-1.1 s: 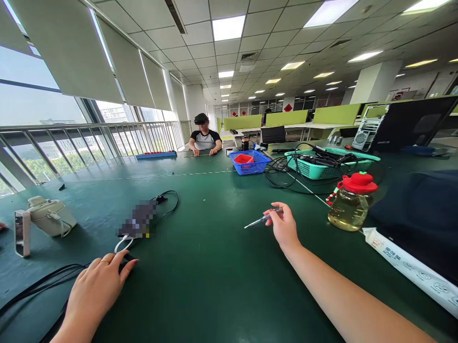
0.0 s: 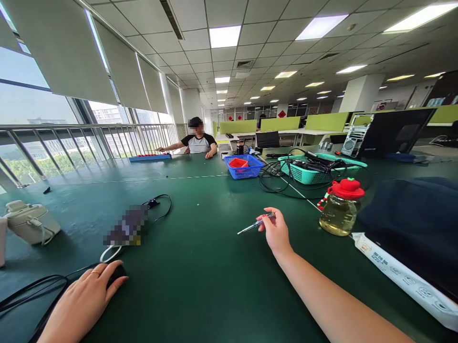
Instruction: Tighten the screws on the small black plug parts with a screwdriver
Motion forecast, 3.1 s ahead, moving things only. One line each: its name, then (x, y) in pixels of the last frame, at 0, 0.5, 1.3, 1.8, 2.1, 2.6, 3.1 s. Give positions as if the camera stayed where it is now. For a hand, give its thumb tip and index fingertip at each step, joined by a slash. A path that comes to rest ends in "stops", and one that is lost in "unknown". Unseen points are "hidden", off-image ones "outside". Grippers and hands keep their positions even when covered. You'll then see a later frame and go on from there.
slim screwdriver with clear handle: (257, 224) (262, 222) (247, 236) (234, 263) (232, 263) (234, 258) (235, 255)
small black plug part: (118, 273) (123, 271) (234, 231) (228, 230) stops
left hand: (123, 275)/(122, 264) (131, 273)/(130, 261) (240, 236)/(239, 221) (233, 237)/(231, 221) (230, 236)/(232, 225) (230, 237)/(229, 228) (231, 238)/(229, 229)
right hand: (262, 214)/(264, 211) (255, 225)/(252, 214) (243, 236)/(240, 235) (219, 285)/(227, 273) (220, 281)/(225, 273) (224, 277)/(237, 275) (227, 269)/(237, 273)

